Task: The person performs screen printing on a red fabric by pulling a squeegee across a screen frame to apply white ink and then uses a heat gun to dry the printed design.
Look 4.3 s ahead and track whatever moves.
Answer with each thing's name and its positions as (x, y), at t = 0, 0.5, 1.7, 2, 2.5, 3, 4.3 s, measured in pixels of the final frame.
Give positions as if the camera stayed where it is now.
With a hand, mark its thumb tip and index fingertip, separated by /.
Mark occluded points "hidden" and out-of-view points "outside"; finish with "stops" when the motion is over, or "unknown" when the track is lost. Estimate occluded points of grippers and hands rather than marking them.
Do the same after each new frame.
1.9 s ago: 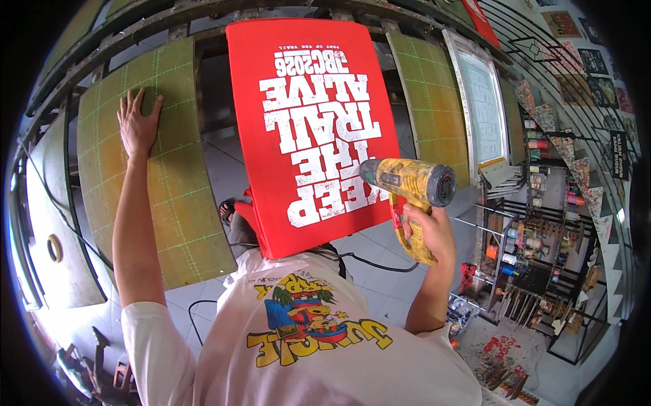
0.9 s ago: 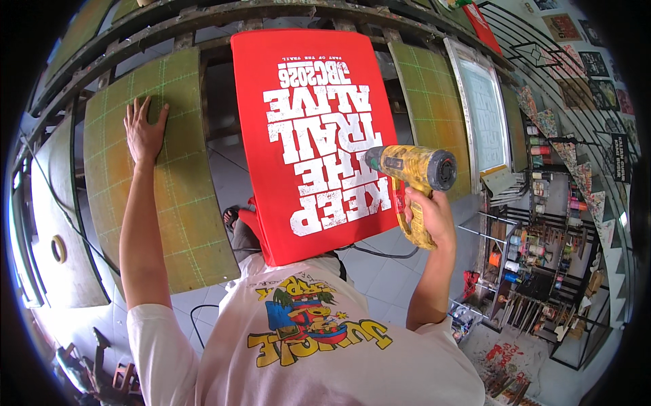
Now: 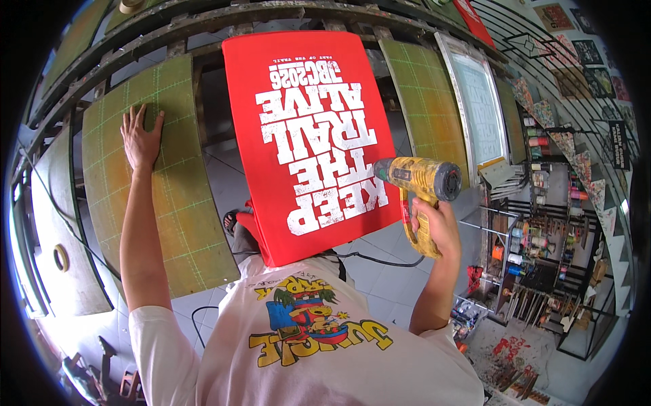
yellow heat gun: (419, 182) (415, 162) (417, 144) (417, 138) (415, 143) (410, 130) (405, 108)
right hand: (414, 201)/(412, 200) (414, 177)/(412, 181) (416, 159)/(415, 163) (417, 152)/(416, 156) (415, 157)/(414, 162) (410, 145)/(409, 148) (404, 122)/(403, 126)

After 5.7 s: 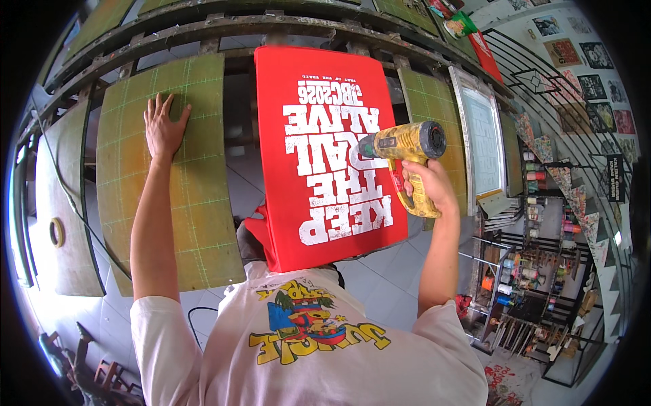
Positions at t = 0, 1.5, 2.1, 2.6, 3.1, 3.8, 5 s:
yellow heat gun: (406, 147) (405, 166) (401, 168) (399, 145) (395, 138) (386, 138) (382, 159)
right hand: (405, 162)/(404, 164) (402, 184)/(402, 185) (400, 185)/(399, 187) (397, 161)/(397, 163) (393, 152)/(392, 155) (385, 154)/(385, 157) (381, 180)/(379, 177)

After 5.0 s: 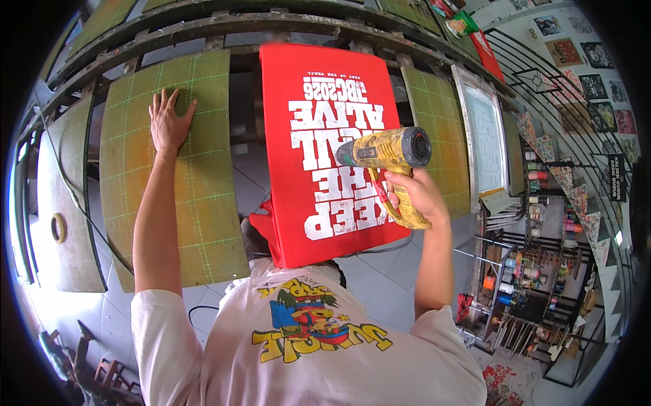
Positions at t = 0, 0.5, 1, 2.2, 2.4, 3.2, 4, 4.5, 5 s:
yellow heat gun: (388, 154) (382, 145) (379, 132) (367, 138) (368, 144) (373, 161) (356, 161) (358, 146) (356, 137)
right hand: (387, 175)/(385, 172) (382, 164)/(380, 162) (377, 152)/(377, 152) (367, 161)/(365, 156) (368, 166)/(365, 161) (372, 182)/(370, 180) (358, 186)/(357, 184) (357, 170)/(355, 165) (354, 160)/(352, 155)

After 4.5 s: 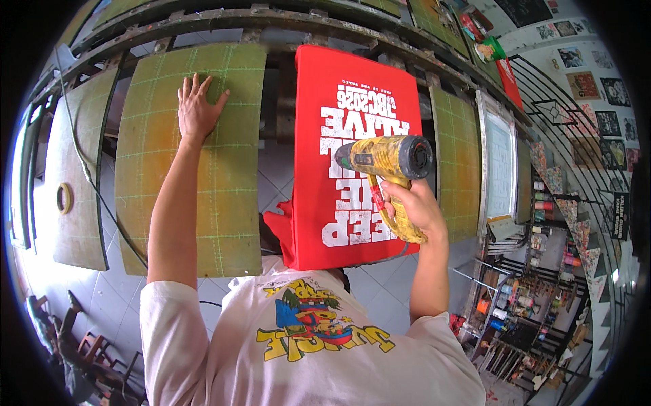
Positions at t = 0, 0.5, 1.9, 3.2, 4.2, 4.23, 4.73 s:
yellow heat gun: (387, 161) (385, 153) (372, 144) (370, 125) (383, 120) (384, 120) (378, 114)
right hand: (384, 184)/(381, 179) (381, 175)/(380, 169) (371, 168)/(369, 166) (369, 145)/(368, 144) (381, 140)/(380, 139) (382, 139)/(380, 138) (376, 135)/(375, 134)

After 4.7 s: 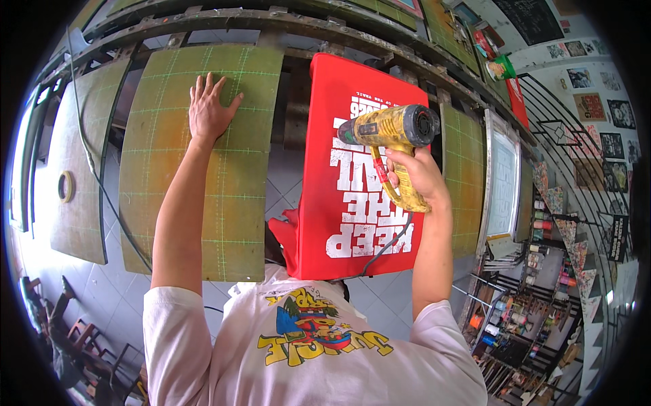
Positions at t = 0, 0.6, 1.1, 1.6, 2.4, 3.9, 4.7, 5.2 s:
yellow heat gun: (392, 131) (396, 125) (392, 120) (385, 119) (404, 129) (406, 141) (411, 128) (418, 137)
right hand: (388, 152)/(386, 150) (394, 143)/(394, 143) (392, 137)/(390, 136) (385, 136)/(384, 137) (405, 144)/(404, 145) (407, 159)/(404, 157) (409, 144)/(408, 144) (415, 154)/(414, 154)

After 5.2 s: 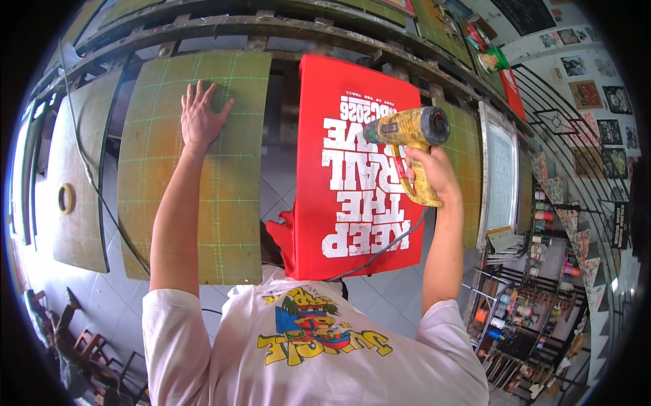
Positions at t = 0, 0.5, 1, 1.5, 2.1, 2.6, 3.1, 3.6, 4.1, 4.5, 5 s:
yellow heat gun: (408, 132) (412, 146) (414, 146) (414, 148) (418, 147) (417, 135) (416, 130) (426, 135) (429, 135) (428, 140) (426, 132)
right hand: (406, 149)/(405, 150) (410, 164)/(408, 162) (414, 163)/(412, 163) (416, 166)/(414, 167) (419, 163)/(417, 165) (417, 150)/(415, 153) (417, 142)/(415, 146) (424, 149)/(423, 153) (426, 149)/(425, 154) (427, 153)/(425, 157) (426, 146)/(424, 150)

